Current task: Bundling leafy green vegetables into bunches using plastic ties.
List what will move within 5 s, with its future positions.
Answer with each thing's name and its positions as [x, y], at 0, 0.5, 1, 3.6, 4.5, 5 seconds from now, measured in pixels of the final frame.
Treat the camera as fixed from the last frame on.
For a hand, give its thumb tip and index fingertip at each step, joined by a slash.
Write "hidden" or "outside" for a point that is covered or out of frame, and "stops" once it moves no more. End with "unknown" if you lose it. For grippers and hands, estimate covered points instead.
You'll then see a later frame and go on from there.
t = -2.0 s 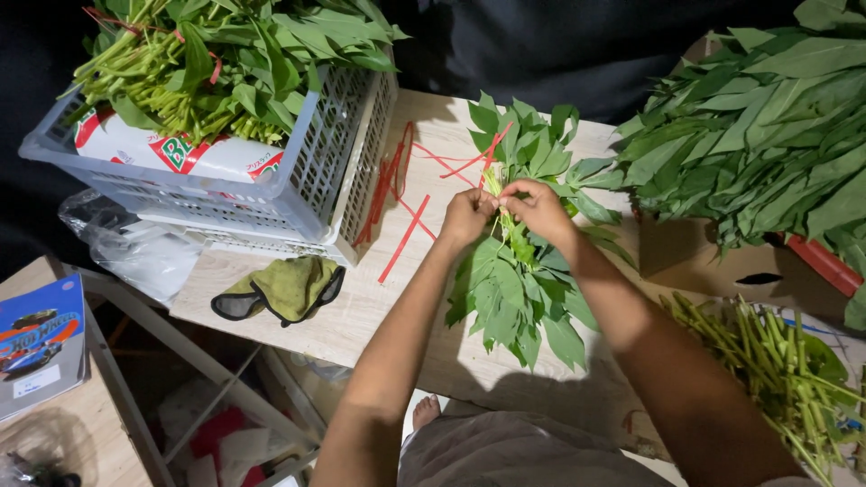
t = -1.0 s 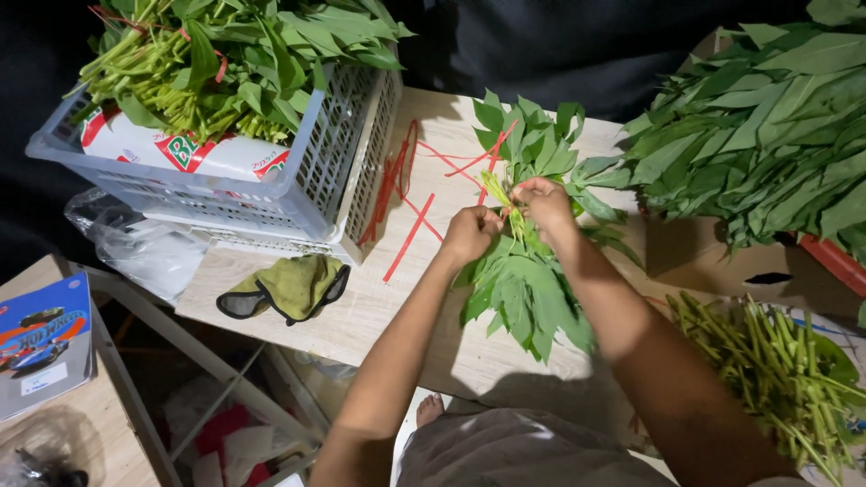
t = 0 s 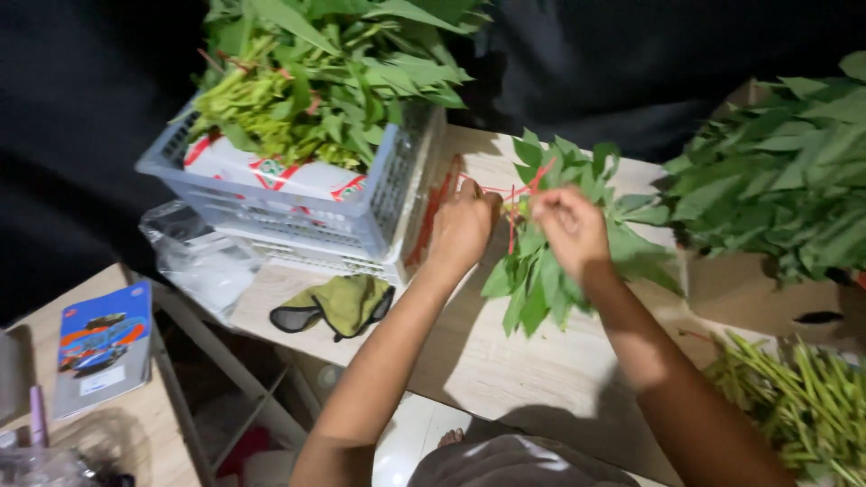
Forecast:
tied bunch of leafy greens: [539, 257] [522, 68] outside [262, 23] stops
left hand: [491, 211]/[499, 206] [418, 148]/[412, 134] [240, 62]/[247, 39] unknown
right hand: [535, 209]/[536, 198] [524, 68]/[516, 87] outside/[356, 4] outside outside [569, 278]/[558, 270]

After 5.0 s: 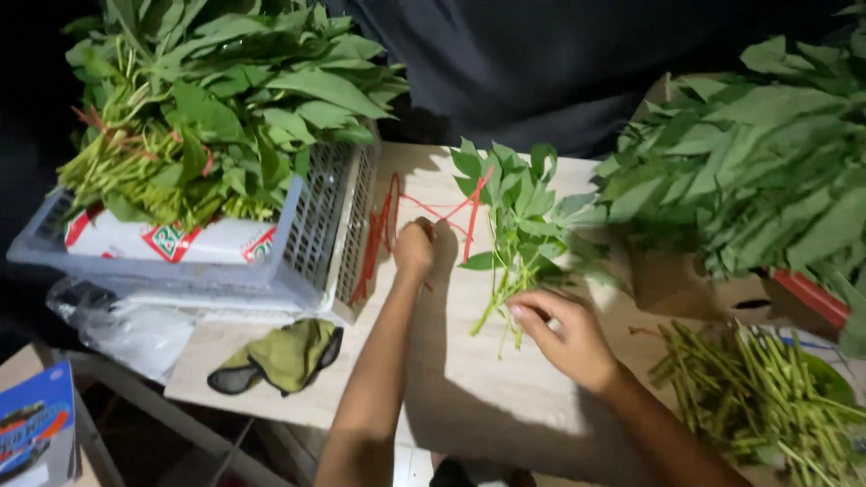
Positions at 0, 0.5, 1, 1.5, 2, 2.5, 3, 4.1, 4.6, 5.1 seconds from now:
thin red plastic tie: hidden [445, 224] [447, 223] [482, 201] [507, 317] [517, 364] stops
bunch of loose leafy sprigs: [521, 230] [521, 230] [521, 230] [521, 230] [521, 230] [521, 230] [527, 232] [526, 230] [521, 214] [526, 200]
left hand: [432, 233]/[433, 234] [453, 231]/[449, 230] [445, 230]/[444, 216] [474, 208]/[485, 191] [476, 341]/[479, 340] [503, 322]/[480, 295] [493, 302]/[492, 298] [510, 278]/[507, 280] [512, 256]/[511, 254] [503, 277]/[501, 273]
right hand: [518, 307]/[506, 300] [489, 213]/[487, 208] [494, 212]/[496, 218] [495, 203]/[496, 205] [538, 320]/[540, 324] [562, 350]/[555, 319] [543, 347]/[556, 355] [495, 297]/[511, 288] [514, 289]/[512, 297] [616, 203]/[604, 182]

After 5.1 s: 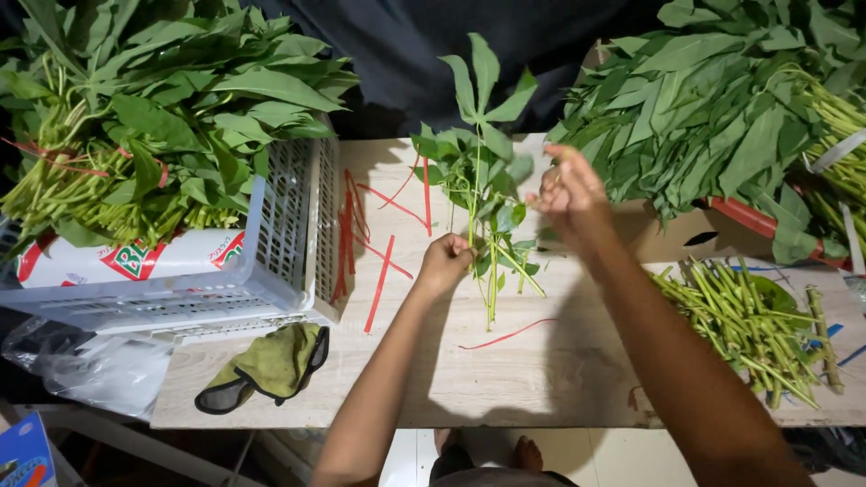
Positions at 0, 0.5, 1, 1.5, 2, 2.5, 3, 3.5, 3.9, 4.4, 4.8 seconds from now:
bunch of loose leafy sprigs: [484, 176] [483, 180] [477, 177] [507, 192] [524, 228] [588, 221] [807, 474] outside [726, 422] [714, 390] [642, 363]
left hand: [476, 254]/[473, 251] [475, 264]/[471, 260] [472, 251]/[473, 252] [464, 239]/[475, 239] [460, 231]/[473, 230] [444, 250]/[455, 249] [589, 294]/[591, 291] [689, 306]/[697, 312] [686, 301]/[689, 305] [579, 277]/[578, 266] [445, 287]/[426, 285]
right hand: [566, 163]/[553, 147] [500, 204]/[496, 199] [483, 218]/[494, 218] [501, 187]/[492, 171] [497, 171]/[504, 170] [630, 101]/[617, 109] outside outside/[852, 403] [776, 321]/[750, 327] [763, 308]/[750, 307] [647, 260]/[648, 287]

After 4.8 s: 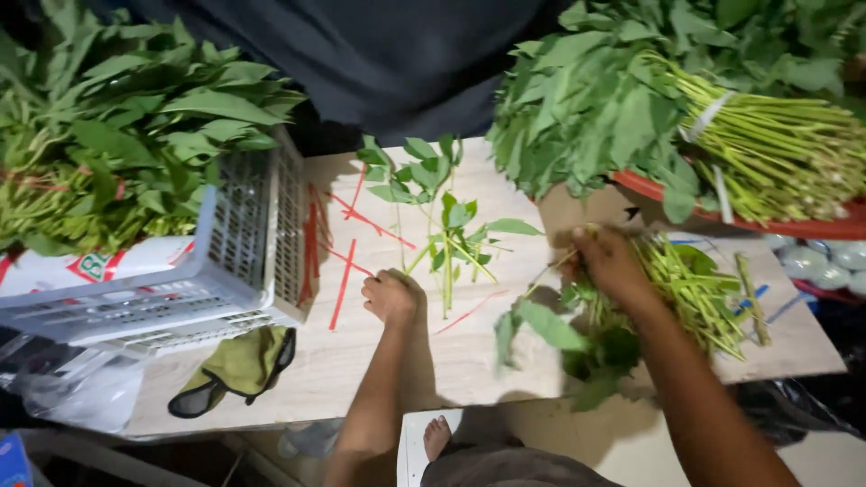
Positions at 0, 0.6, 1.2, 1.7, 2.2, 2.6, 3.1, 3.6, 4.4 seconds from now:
bunch of loose leafy sprigs: [575, 325] [484, 220] [456, 184] [493, 201] [521, 204] [512, 227] [517, 228] [516, 252] [498, 267]
left hand: [406, 280]/[389, 280] [387, 211]/[377, 192] [375, 169]/[365, 157] [426, 231]/[417, 238] [449, 280]/[440, 275] [428, 225]/[429, 233] [447, 279]/[435, 275] [428, 244]/[427, 253] [431, 227]/[426, 230]
right hand: [568, 229]/[574, 255] [420, 192]/[400, 179] [407, 188]/[403, 183] [466, 90]/[451, 95] [480, 132]/[473, 125] [450, 206]/[434, 198] [469, 167]/[460, 162] [461, 210]/[454, 210] [460, 212]/[455, 205]

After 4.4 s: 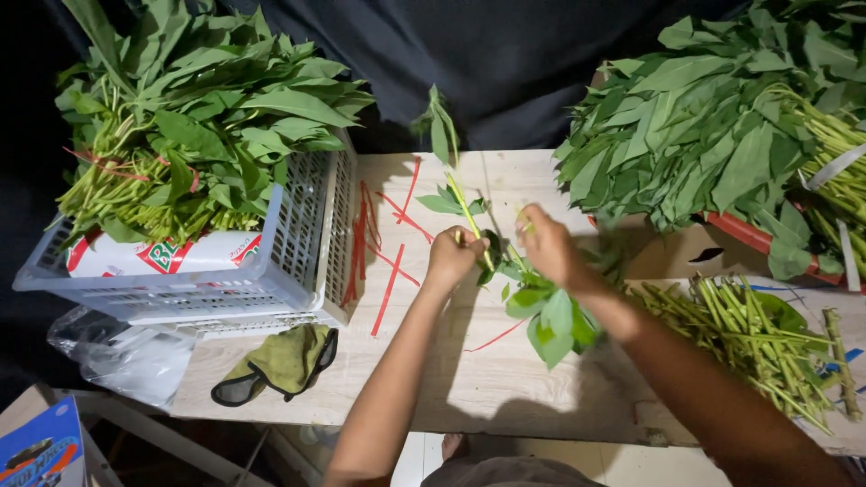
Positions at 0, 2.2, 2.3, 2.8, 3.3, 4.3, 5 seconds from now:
bunch of loose leafy sprigs: [558, 298] outside outside [735, 431] [674, 402] [636, 383] [606, 395]
thin green stem: hidden [536, 274] [536, 274] [536, 274] [536, 274] [545, 246] hidden
left hand: [488, 246]/[482, 248] [731, 315]/[754, 308] [751, 310]/[785, 292] [726, 263]/[752, 247] [620, 268]/[634, 245] [519, 248]/[517, 233] [529, 277]/[539, 272]
right hand: [522, 234]/[518, 227] outside outside [722, 321]/[711, 329] [643, 299]/[639, 308] [598, 279]/[600, 284] [559, 285]/[562, 285]

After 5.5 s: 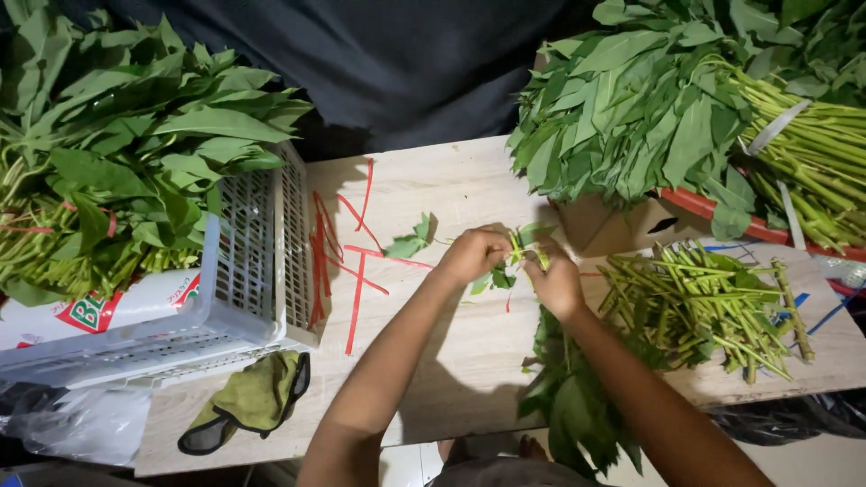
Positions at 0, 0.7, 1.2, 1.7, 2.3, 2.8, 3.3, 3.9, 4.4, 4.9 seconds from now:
bunch of loose leafy sprigs: [575, 365] [579, 357] [616, 377] [599, 358] [671, 359] [589, 346] [522, 341] [551, 361] [579, 367] [581, 366]
left hand: [510, 254]/[512, 253] [507, 233]/[513, 224] [567, 229]/[567, 218] [558, 229]/[557, 222] [576, 271]/[578, 270] [651, 324]/[599, 233] [532, 287]/[543, 308] [498, 268]/[496, 224] [502, 302]/[511, 294] [485, 288]/[490, 274]
right hand: [523, 257]/[539, 249] [580, 252]/[589, 261] [629, 268]/[641, 259] [619, 237]/[623, 238] [747, 253]/[746, 285] [620, 211]/[621, 255] [531, 243]/[502, 232] [501, 278]/[491, 285] [504, 319]/[494, 301] [542, 325]/[530, 321]

